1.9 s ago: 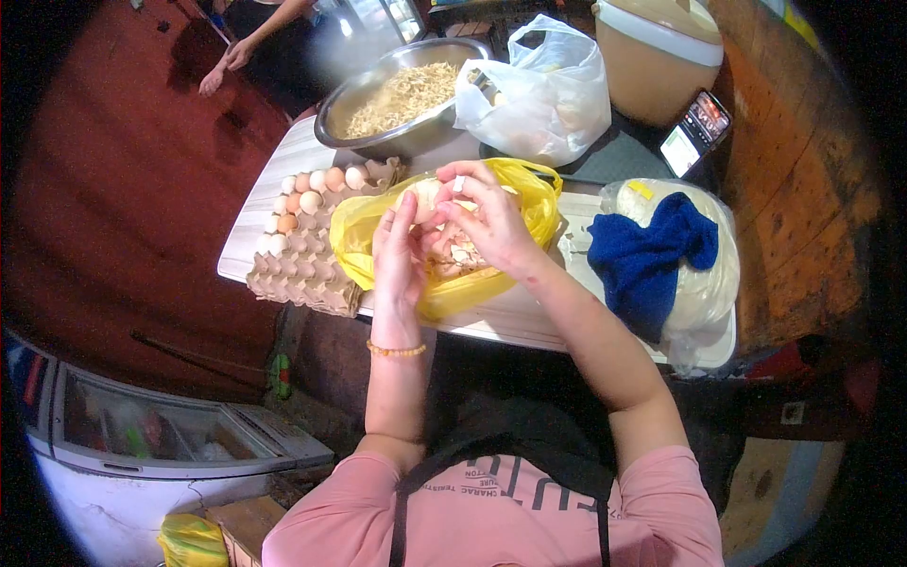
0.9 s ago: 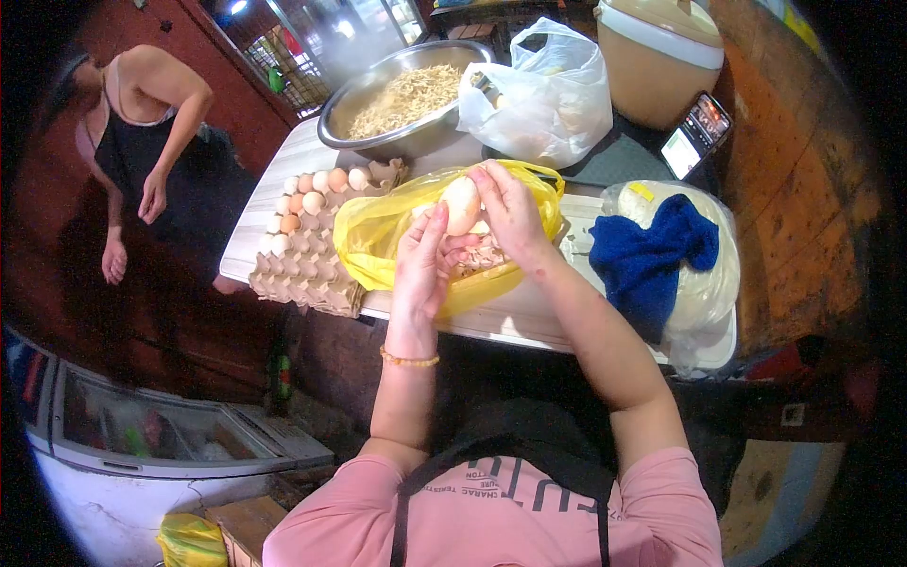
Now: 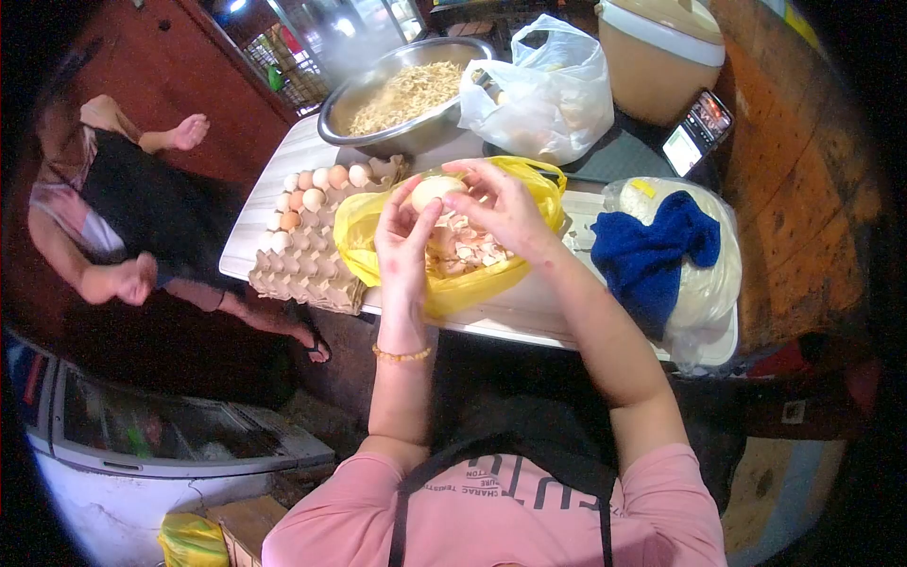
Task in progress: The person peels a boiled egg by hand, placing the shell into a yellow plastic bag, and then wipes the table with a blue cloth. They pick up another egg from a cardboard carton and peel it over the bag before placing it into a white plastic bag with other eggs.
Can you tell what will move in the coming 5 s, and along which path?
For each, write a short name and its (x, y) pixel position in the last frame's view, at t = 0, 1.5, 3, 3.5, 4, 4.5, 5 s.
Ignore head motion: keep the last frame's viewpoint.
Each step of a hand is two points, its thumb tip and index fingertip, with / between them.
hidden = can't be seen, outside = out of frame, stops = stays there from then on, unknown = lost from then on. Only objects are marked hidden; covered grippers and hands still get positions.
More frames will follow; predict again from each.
boiled egg: (437, 194) (449, 208) (465, 194) (465, 200) (455, 198) (449, 204) (448, 207)
left hand: (437, 202)/(423, 180) (468, 223)/(452, 186) (470, 183)/(460, 166) (463, 189)/(457, 175) (469, 193)/(453, 177) (453, 196)/(443, 184) (465, 205)/(443, 183)
right hand: (450, 194)/(450, 174) (454, 191)/(452, 178) (481, 164)/(477, 167) (479, 166)/(482, 169) (475, 172)/(480, 171) (463, 173)/(466, 171) (466, 179)/(464, 181)

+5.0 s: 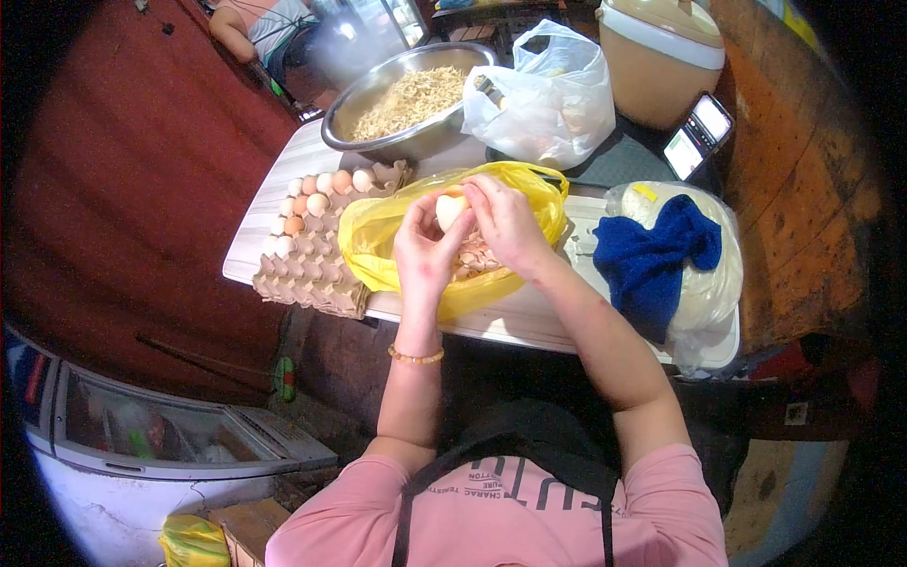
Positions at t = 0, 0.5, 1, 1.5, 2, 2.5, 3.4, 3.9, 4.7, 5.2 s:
boiled egg: (452, 213) (444, 211) (457, 209) (438, 206) (431, 197) (417, 201) (462, 154) (456, 69) hidden hidden
left hand: (468, 210)/(447, 189) (437, 199)/(447, 193) (449, 199)/(453, 192) (416, 196)/(441, 192) (430, 196)/(407, 179) (400, 196)/(403, 182) (449, 144)/(452, 136) (457, 52)/(447, 49) (537, 27)/(519, 5) outside
right hand: (470, 184)/(467, 186) (482, 175)/(485, 180) (475, 182)/(474, 181) (483, 176)/(483, 181) (455, 204)/(464, 198) (470, 192)/(476, 188) (481, 182)/(497, 173) (492, 184)/(498, 181) (482, 221)/(480, 180) (479, 219)/(481, 204)

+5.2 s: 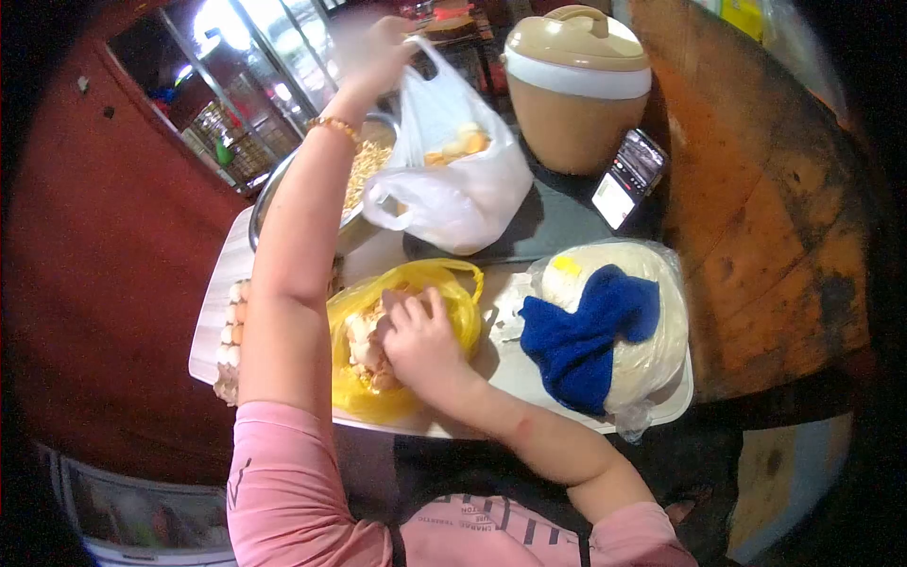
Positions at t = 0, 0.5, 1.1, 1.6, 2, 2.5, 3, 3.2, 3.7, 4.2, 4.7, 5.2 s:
white boiled egg: hidden hidden hidden (231, 360) (221, 406) (384, 407) (342, 367) (339, 370) (333, 375) (343, 372) (322, 370) (317, 343)
white plastic bag of eggs: (451, 167) (446, 186) stops
left hand: (416, 41)/(410, 29) (329, 133)/(321, 97) (246, 352)/(231, 340) (240, 352)/(223, 342) (250, 389)/(209, 361) (402, 407)/(393, 363) (329, 339)/(358, 332) (326, 343)/(359, 335) (328, 343)/(357, 337) (340, 341)/(358, 335) (318, 337)/(345, 334) (314, 323)/(327, 314)
right hand: (391, 338)/(391, 319) (385, 331)/(395, 316) (380, 321)/(393, 306) (390, 307)/(398, 295) (385, 301)/(395, 292) (376, 338)/(367, 316) (351, 374)/(340, 322) (348, 371)/(337, 320) (347, 366)/(332, 326) (362, 346)/(349, 329) (354, 350)/(343, 335) (359, 347)/(360, 335)

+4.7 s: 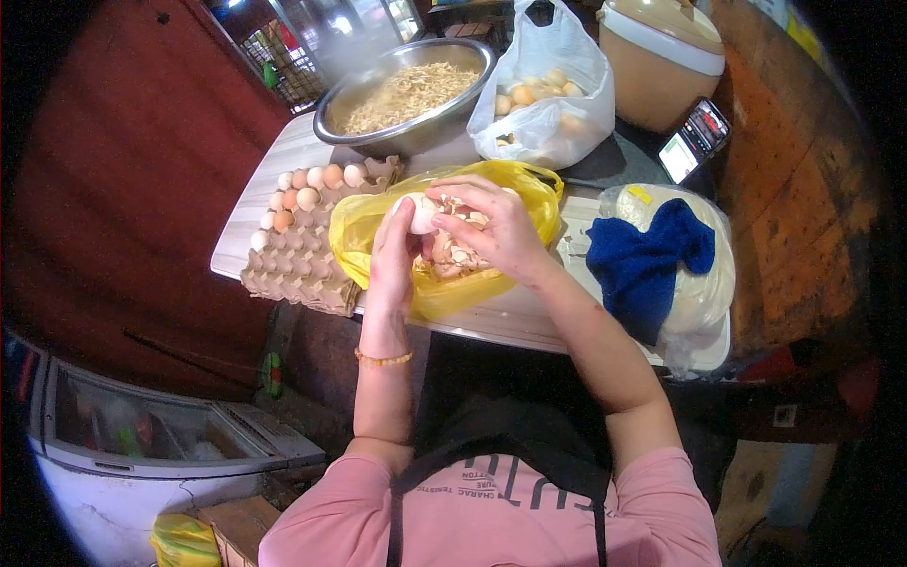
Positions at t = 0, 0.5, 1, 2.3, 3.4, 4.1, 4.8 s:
white boiled egg: (417, 214) (413, 189) (441, 210) (450, 197) (449, 208) (416, 194) (448, 218)
left hand: (403, 197)/(429, 202) (401, 181)/(415, 178) (446, 206)/(440, 194) (428, 204)/(441, 191) (432, 212)/(448, 204) (417, 192)/(419, 184) (445, 209)/(449, 195)
right hand: (445, 211)/(437, 192) (447, 212)/(452, 198) (458, 189)/(446, 185) (477, 174)/(474, 185) (471, 181)/(463, 190) (438, 216)/(446, 184) (456, 200)/(452, 188)

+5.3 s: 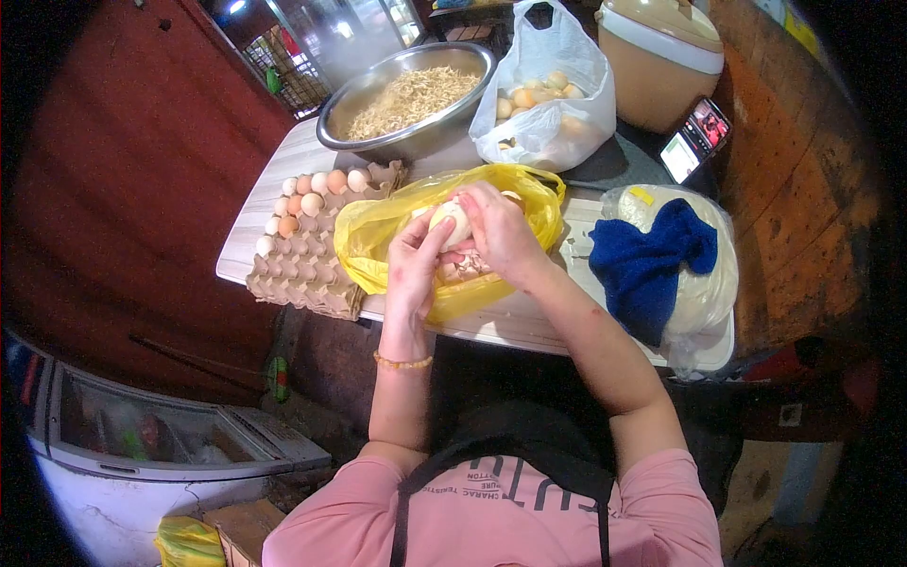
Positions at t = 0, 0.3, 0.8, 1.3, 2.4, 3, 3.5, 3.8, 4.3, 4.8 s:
white boiled egg: (451, 224) (450, 218) (446, 218) (448, 223) (427, 213) (453, 198) (446, 208) (439, 210) (449, 217) (445, 216)
left hand: (446, 214)/(453, 203) (441, 213)/(449, 204) (455, 216)/(450, 205) (445, 216)/(447, 207) (417, 208)/(429, 201) (451, 206)/(448, 188) (434, 205)/(429, 186) (431, 210)/(415, 185) (447, 215)/(417, 187) (427, 205)/(437, 196)
right hand: (463, 198)/(460, 191) (470, 187)/(466, 185) (465, 195)/(461, 188) (463, 193)/(458, 192) (479, 178)/(473, 184) (467, 187)/(460, 177) (478, 181)/(470, 193) (464, 187)/(465, 182) (466, 191)/(462, 187) (478, 181)/(474, 184)

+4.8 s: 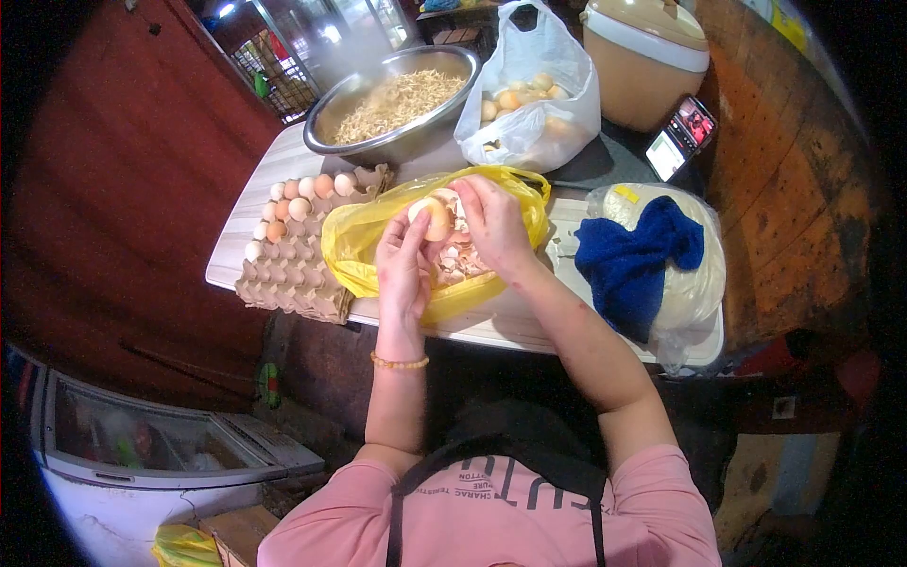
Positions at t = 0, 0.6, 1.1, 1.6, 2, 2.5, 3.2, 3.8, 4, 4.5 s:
white boiled egg: (431, 218) (390, 229) (399, 241) (357, 203) (500, 59) (500, 106) hidden hidden hidden hidden
blue cloth: (635, 261) (635, 261) (635, 261) (635, 261) (635, 261) (635, 261) (621, 270) (586, 294) (576, 291) (441, 343)
left hand: (413, 207)/(423, 198) (364, 215)/(400, 207) (380, 220)/(416, 218) (341, 182)/(381, 166) (515, 66)/(506, 50) (519, 48)/outside (438, 312)/(444, 276) (476, 377)/(478, 366) (483, 347)/(503, 356) (431, 343)/(451, 338)
right hand: (462, 183)/(459, 186) (435, 215)/(437, 193) (426, 240)/(420, 215) (431, 233)/(439, 211) (434, 235)/(437, 226) (444, 231)/(453, 219) (620, 236)/(645, 201) (585, 327)/(580, 304) (558, 322)/(552, 298) (423, 381)/(422, 369)

